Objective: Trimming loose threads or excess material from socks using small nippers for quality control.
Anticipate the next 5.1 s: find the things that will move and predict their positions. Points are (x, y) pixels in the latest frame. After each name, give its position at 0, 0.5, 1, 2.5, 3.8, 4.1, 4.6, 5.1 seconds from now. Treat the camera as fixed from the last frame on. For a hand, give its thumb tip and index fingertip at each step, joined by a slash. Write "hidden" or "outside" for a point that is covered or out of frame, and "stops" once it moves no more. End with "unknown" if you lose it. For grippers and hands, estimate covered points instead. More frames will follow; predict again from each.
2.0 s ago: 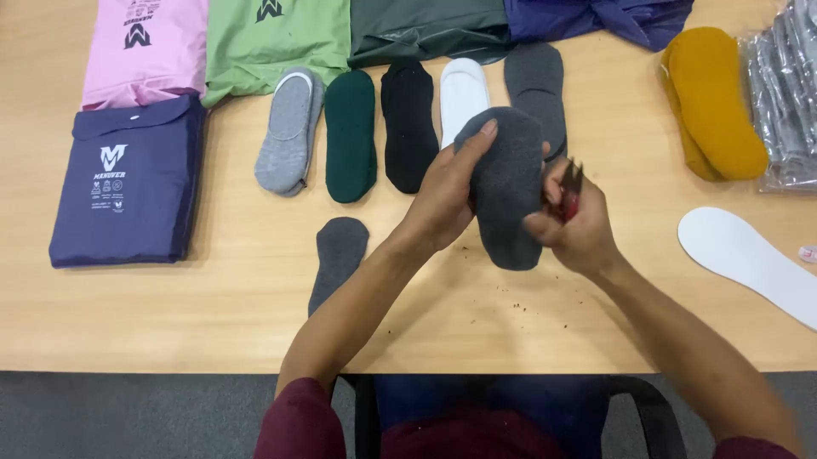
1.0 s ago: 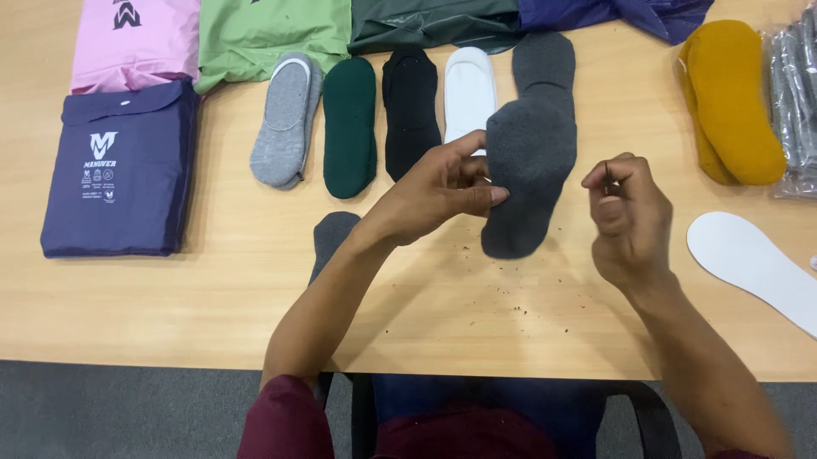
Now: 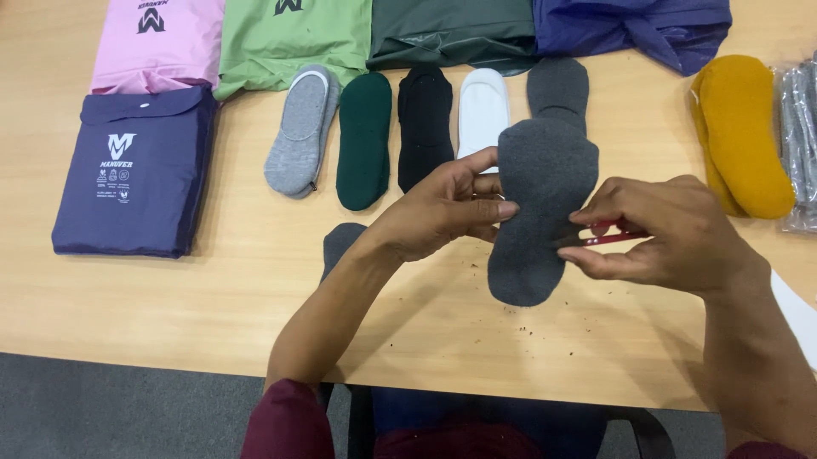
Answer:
dark gray no-show sock: (540, 212) (520, 169) (534, 179) (549, 207) (528, 234) (528, 235) (530, 221) (542, 220)
red thread nippers: (600, 235) (591, 204) (605, 191) (627, 173) (591, 213) (591, 212) (619, 183) (601, 172)
left hand: (515, 211)/(534, 164) (496, 162)/(496, 120) (526, 214)/(512, 127) (527, 197)/(492, 225) (514, 178)/(538, 199) (515, 178)/(539, 196) (506, 166)/(532, 177) (524, 188)/(542, 185)
right hand: (559, 259)/(580, 223) (547, 223)/(562, 197) (562, 207)/(590, 177) (592, 182)/(614, 194) (550, 215)/(576, 188) (552, 214)/(578, 190) (579, 195)/(599, 165) (569, 183)/(572, 189)

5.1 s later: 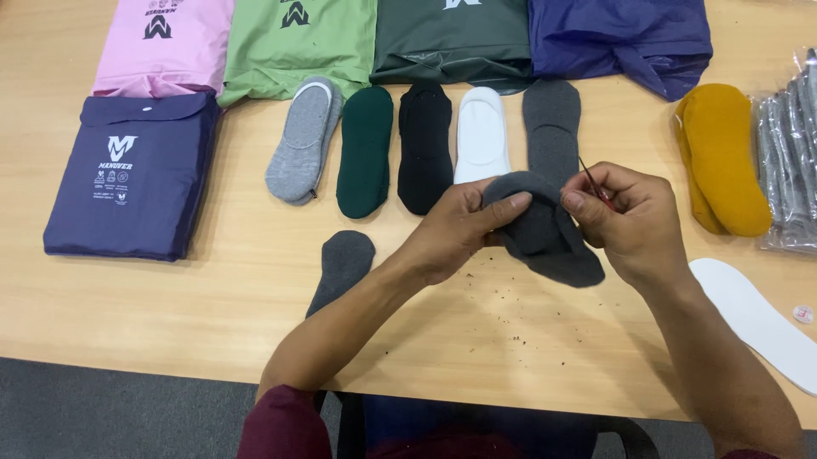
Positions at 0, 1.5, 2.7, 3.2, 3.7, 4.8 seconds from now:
dark gray no-show sock: (540, 229) (532, 208) (541, 222) (546, 227) (547, 230) (531, 247)
red thread nippers: (595, 186) (590, 201) (593, 206) (593, 210) (595, 217) (590, 228)
left hand: (524, 198)/(541, 197) (512, 187)/(524, 186) (525, 208)/(532, 204) (530, 216)/(542, 209) (535, 222)/(548, 211) (536, 239)/(554, 224)
right hand: (565, 195)/(568, 201) (571, 204)/(580, 199) (574, 214)/(578, 211) (570, 218)/(577, 216) (568, 223)/(574, 216) (558, 235)/(567, 231)

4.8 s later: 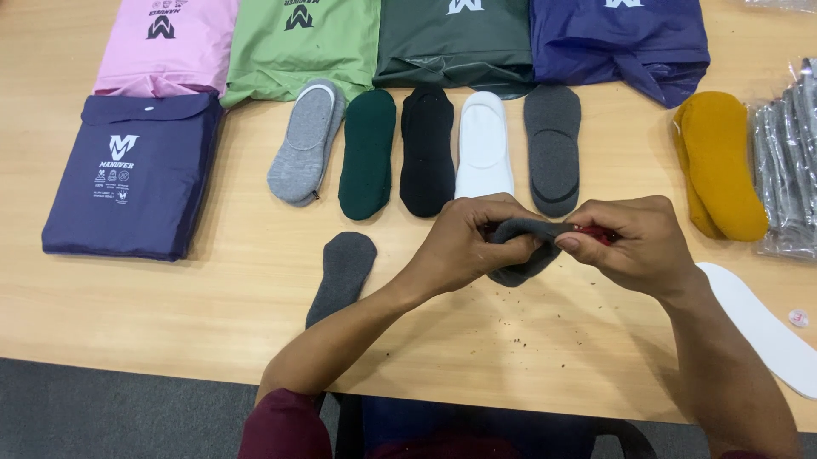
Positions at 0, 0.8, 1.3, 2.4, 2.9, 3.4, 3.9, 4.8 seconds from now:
dark gray no-show sock: (534, 250) (538, 252) (537, 251) (529, 265) (533, 261) (530, 259) (529, 254) (531, 267)
red thread nippers: (591, 232) (590, 234) (586, 235) (605, 228) (614, 230) (627, 227) (603, 224) (595, 238)
left hand: (538, 242)/(556, 228) (538, 246)/(555, 234) (537, 251)/(553, 242) (547, 249)/(545, 250) (547, 244)/(556, 232) (545, 241)/(551, 226) (540, 234)/(547, 218) (545, 254)/(558, 237)
right hand: (560, 239)/(568, 235) (561, 238)/(563, 241) (556, 241)/(572, 249) (565, 232)/(569, 231) (561, 236)/(559, 202) (574, 221)/(574, 213) (577, 243)/(579, 221) (564, 246)/(571, 246)

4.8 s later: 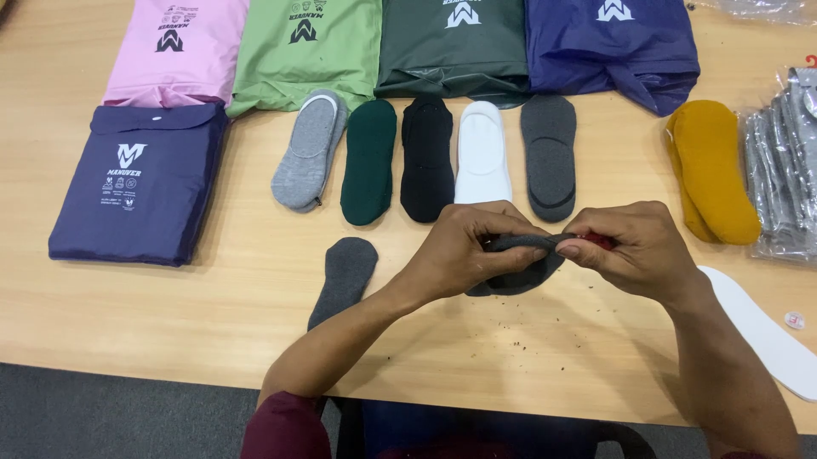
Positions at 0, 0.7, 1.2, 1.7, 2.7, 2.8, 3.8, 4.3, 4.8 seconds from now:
dark gray no-show sock: (529, 268) (526, 270) (526, 273) (522, 277) (516, 260) (509, 262) (518, 267) stops
red thread nippers: (590, 240) (584, 243) (582, 246) (591, 237) (621, 228) (609, 235) (594, 246) (587, 245) (586, 245)
left hand: (542, 254)/(554, 238) (540, 258)/(555, 247) (538, 261)/(551, 255) (541, 260)/(551, 249) (527, 241)/(537, 226) (526, 240)/(536, 226) (528, 250)/(534, 243) stops
right hand: (560, 248)/(567, 249) (555, 260)/(564, 251) (554, 263)/(562, 255) (557, 274)/(568, 231) (582, 236)/(589, 228) (573, 251)/(577, 232) (563, 259)/(566, 247) (559, 254)/(559, 249) (557, 255)/(562, 247)

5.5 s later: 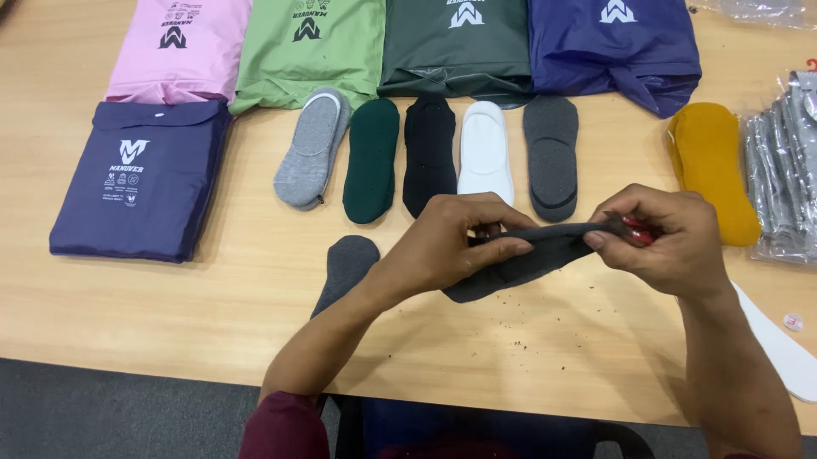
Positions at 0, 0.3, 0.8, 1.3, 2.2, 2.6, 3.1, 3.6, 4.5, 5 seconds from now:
dark gray no-show sock: (529, 259) (530, 245) (527, 242) (527, 243) (523, 247) (523, 246) (529, 261) (514, 243) (515, 254) (515, 255)
red thread nippers: (633, 231) (618, 233) (601, 242) (601, 244) (596, 244) (594, 247) (618, 240) (601, 246) (608, 252) (608, 254)
left hand: (528, 249)/(538, 233) (523, 246)/(530, 230) (525, 249)/(532, 235) (529, 253)/(534, 237) (535, 257)/(534, 241) (536, 256)/(536, 240) (526, 251)/(532, 238) (529, 254)/(534, 241) (538, 263)/(547, 249) (541, 266)/(549, 251)
right hand: (586, 235)/(600, 229) (585, 251)/(591, 227) (565, 260)/(574, 232) (564, 268)/(572, 237) (558, 261)/(563, 239) (554, 272)/(565, 239) (578, 270)/(586, 244) (569, 264)/(559, 217) (564, 278)/(574, 235) (564, 277)/(573, 235)

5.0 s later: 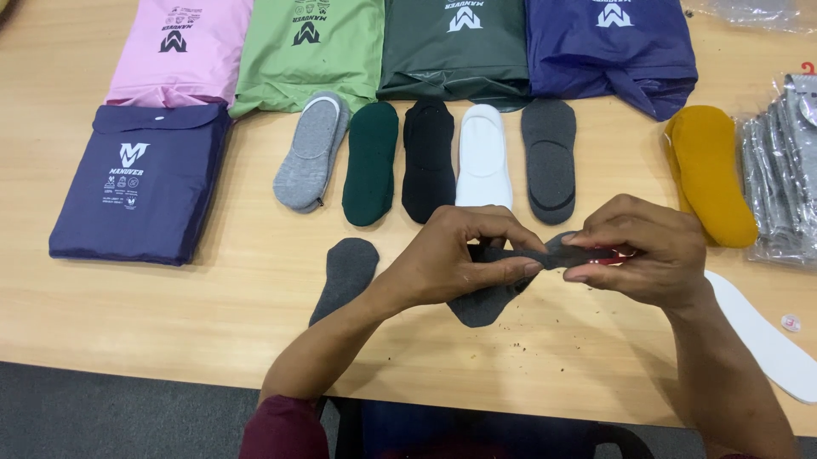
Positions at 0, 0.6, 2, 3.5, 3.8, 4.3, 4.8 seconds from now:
dark gray no-show sock: (513, 258) (517, 258) (518, 241) stops
red thread nippers: (605, 256) (608, 247) (618, 249) (592, 248) stops
left hand: (539, 269)/(547, 254) (537, 266)/(544, 256) (516, 247)/(524, 240) (529, 256)/(522, 194) (530, 256)/(522, 195) (536, 258)/(524, 197) (539, 257)/(527, 196)
right hand: (562, 280)/(570, 238) (581, 255)/(584, 227) (553, 269)/(558, 198) (556, 257)/(558, 238) (554, 265)/(556, 238) stops

